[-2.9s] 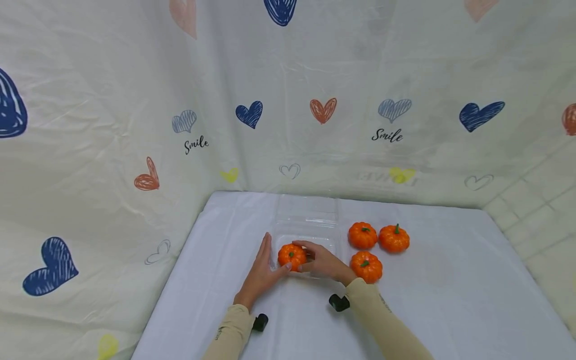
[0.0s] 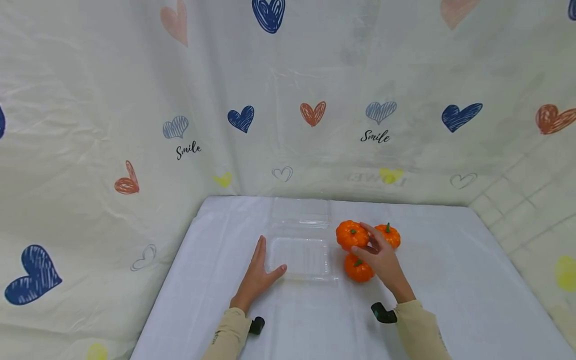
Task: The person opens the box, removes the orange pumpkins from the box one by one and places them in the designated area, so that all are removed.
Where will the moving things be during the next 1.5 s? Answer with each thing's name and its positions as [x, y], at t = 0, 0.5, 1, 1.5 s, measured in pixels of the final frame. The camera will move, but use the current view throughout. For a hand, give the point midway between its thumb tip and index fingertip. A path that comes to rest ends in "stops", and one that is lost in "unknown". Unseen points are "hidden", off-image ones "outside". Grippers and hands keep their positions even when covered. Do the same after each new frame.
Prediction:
small orange pumpkin: [352, 236] [372, 240] [386, 249] [396, 263]
right hand: [364, 235] [383, 239] [400, 248] [409, 261]

